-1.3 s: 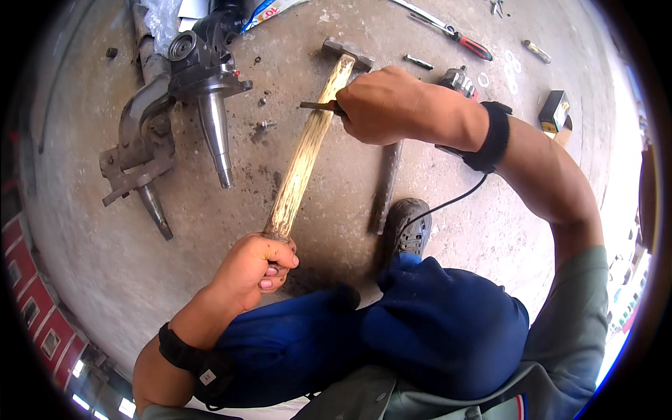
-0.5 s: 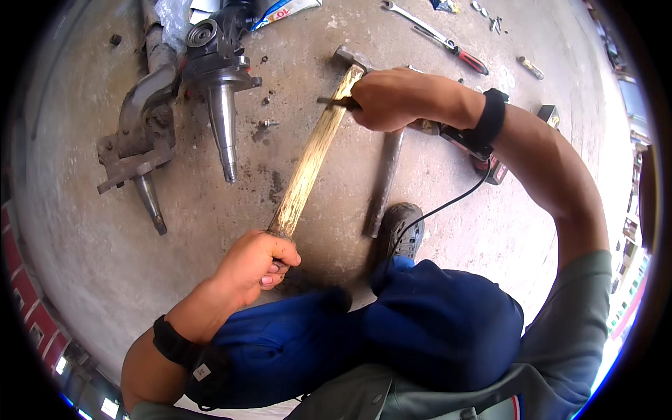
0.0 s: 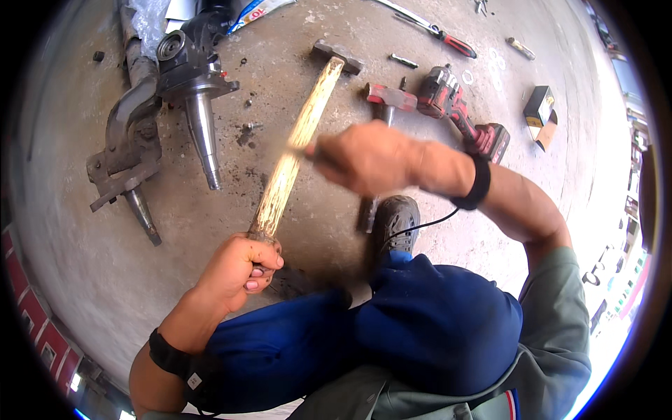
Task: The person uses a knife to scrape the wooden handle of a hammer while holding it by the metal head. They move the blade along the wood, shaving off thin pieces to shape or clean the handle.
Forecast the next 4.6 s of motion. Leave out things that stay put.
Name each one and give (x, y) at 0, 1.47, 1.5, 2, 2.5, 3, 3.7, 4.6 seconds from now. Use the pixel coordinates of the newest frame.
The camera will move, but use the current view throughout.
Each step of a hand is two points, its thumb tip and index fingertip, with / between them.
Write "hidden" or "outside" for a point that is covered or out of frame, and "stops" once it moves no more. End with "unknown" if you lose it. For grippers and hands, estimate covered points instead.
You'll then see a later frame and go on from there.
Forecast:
hammer with pale wooden handle: (298, 142) (289, 120) (294, 120) (286, 124) (286, 119) (287, 114) (276, 110) (266, 118)
red and black utility knife: (318, 155) (345, 87) (349, 88) (301, 147) (322, 93) (325, 106) (327, 77) (293, 133)
left hand: (277, 259)/(268, 258) (252, 234)/(247, 241) (255, 236)/(250, 241) (254, 246)/(252, 244) (257, 238)/(252, 231) (256, 242)/(246, 226) (218, 251)/(220, 246) (220, 259)/(220, 253)
right hand: (325, 169)/(339, 162) (332, 108)/(344, 112) (332, 112)/(343, 114) (317, 131)/(328, 131) (333, 109)/(341, 109) (321, 123)/(334, 125) (316, 96)/(327, 97) (307, 121)/(321, 118)

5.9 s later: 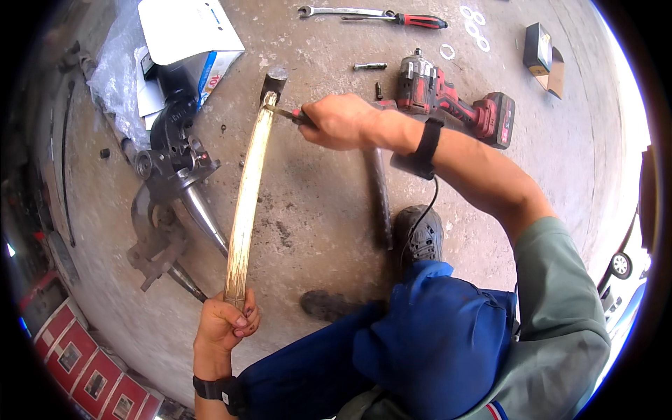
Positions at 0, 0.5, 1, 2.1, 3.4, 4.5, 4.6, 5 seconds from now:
hammer with pale wooden handle: (249, 187) (251, 184) (245, 190) (246, 199) (260, 207) (267, 198) (260, 201) (258, 201)
red and black utility knife: (300, 118) (287, 111) (277, 172) (276, 259) (302, 250) (299, 150) (300, 222) (288, 254)
left hand: (239, 320)/(242, 311) (235, 318)/(239, 310) (231, 318)/(238, 311) (235, 317)/(245, 312) (277, 322)/(283, 304) (253, 318)/(269, 308) (250, 320)/(264, 311) (246, 318)/(260, 310)
right hand: (301, 118)/(316, 114) (288, 134)/(300, 129) (286, 168)/(300, 160) (280, 242)/(292, 227) (306, 254)/(316, 237) (301, 167)/(315, 160) (301, 221)/(314, 210) (290, 238)/(296, 224)

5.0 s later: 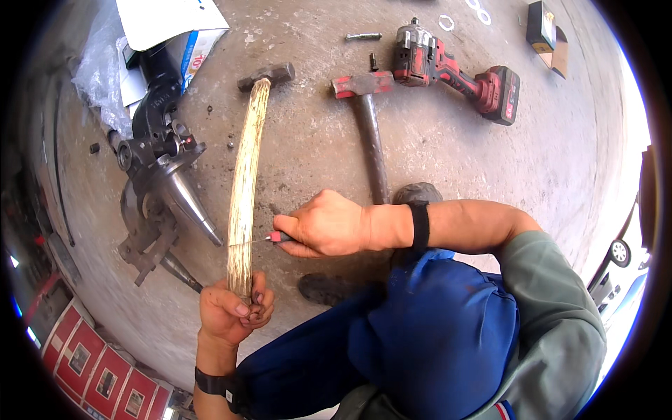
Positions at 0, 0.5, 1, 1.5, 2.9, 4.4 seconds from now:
hammer with pale wooden handle: (245, 181) (244, 179) (249, 179) (246, 184) (240, 183) (253, 191)
red and black utility knife: (280, 236) (286, 152) (281, 148) (285, 233) (282, 171) (318, 104)
left hand: (238, 309)/(252, 298) (242, 307)/(256, 296) (250, 303)/(263, 292) (250, 308)/(263, 298) (237, 310)/(254, 301) (210, 328)/(231, 321)
right hand: (282, 219)/(288, 204) (282, 175)/(295, 165) (288, 171)/(302, 158) (288, 220)/(301, 204) (283, 168)/(296, 160) (312, 128)/(327, 125)

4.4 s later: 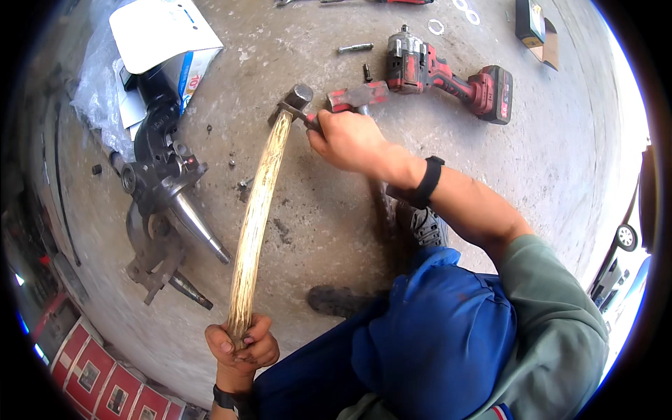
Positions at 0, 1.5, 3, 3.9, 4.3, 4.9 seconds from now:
hammer with pale wooden handle: (256, 212) (251, 214) (249, 225) (242, 219) stops
red and black utility knife: (313, 123) (293, 122) (288, 160) (286, 139) (272, 154) (267, 166)
left hand: (222, 346)/(243, 339) (234, 349)/(253, 340) (237, 352)/(255, 342) (241, 351)/(257, 342) (237, 350)/(257, 341) (244, 349)/(261, 338)
right hand: (308, 147)/(323, 143) (297, 140)/(310, 138) (287, 169)/(300, 160) (283, 162)/(296, 161) (270, 180)/(280, 171) (268, 215)/(279, 204)

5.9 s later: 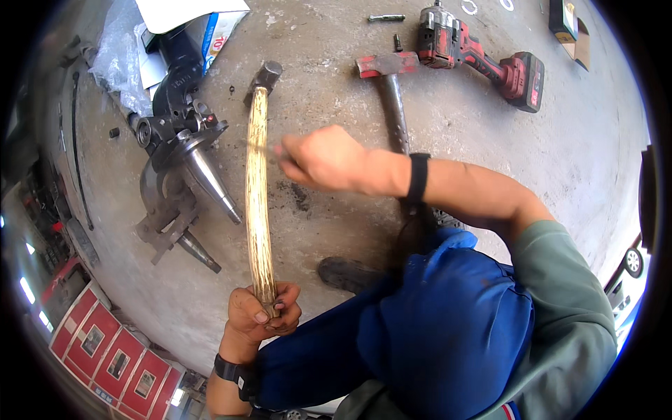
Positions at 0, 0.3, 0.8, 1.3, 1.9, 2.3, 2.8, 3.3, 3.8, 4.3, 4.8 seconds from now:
hammer with pale wooden handle: (256, 187) (252, 189) (250, 198) (240, 200) (245, 205) (253, 197) (250, 201) (257, 194) (260, 191) (244, 188) (260, 193)
red and black utility knife: (282, 153) (283, 131) (287, 247) (275, 185) (278, 231) (281, 141) (282, 253) (281, 212) (276, 136) (268, 123) (284, 101)
left hand: (255, 317)/(272, 306) (252, 319)/(271, 307) (247, 321)/(266, 309) (237, 318)/(258, 307) (251, 316)/(269, 303) (262, 314)/(276, 301) (270, 311)/(280, 295) (284, 306)/(290, 286) (288, 304)/(292, 287) (267, 304)/(277, 290) (272, 321)/(282, 305)
right hand: (284, 171)/(299, 160) (280, 159)/(296, 151) (293, 256)/(296, 232) (272, 210)/(285, 190) (276, 218)/(293, 200) (276, 170)/(293, 159) (283, 238)/(303, 219) (282, 206)/(309, 187) (268, 158)/(294, 149) (267, 136)/(286, 128) (277, 119)/(295, 112)

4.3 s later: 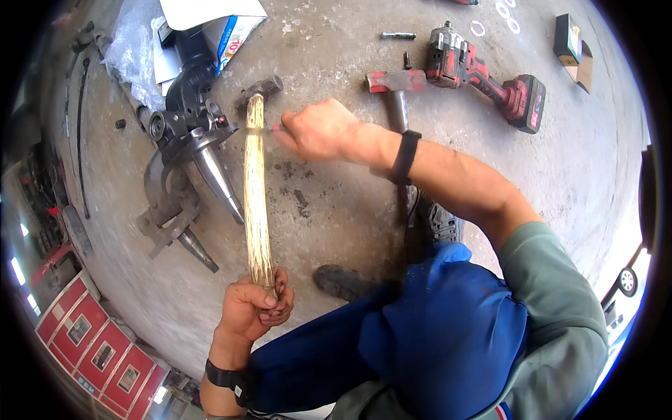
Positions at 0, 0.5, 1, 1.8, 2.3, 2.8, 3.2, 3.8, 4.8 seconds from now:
hammer with pale wooden handle: (254, 189) (269, 196) (268, 196) (267, 193) (277, 190) (361, 97) (384, 88) (400, 155) (403, 201)
red and black utility knife: (281, 129) (299, 109) (294, 131) (300, 150) (336, 166) (467, 146) (488, 142) (464, 131) (461, 148)
left hand: (268, 304)/(278, 292) (271, 321)/(281, 307) (270, 322)/(278, 308) (268, 317)/(279, 305) (307, 310)/(315, 299) (376, 162)/(348, 140) (367, 100)/(355, 99) (413, 180)/(392, 181) (425, 210)/(404, 225)
right hand: (280, 142)/(298, 135) (291, 126)/(308, 121) (294, 136)/(310, 129) (296, 158)/(311, 152) (316, 184)/(326, 180) (467, 80)/(425, 85) (501, 97)/(475, 99) (458, 141)/(468, 136) (457, 152)/(467, 156)

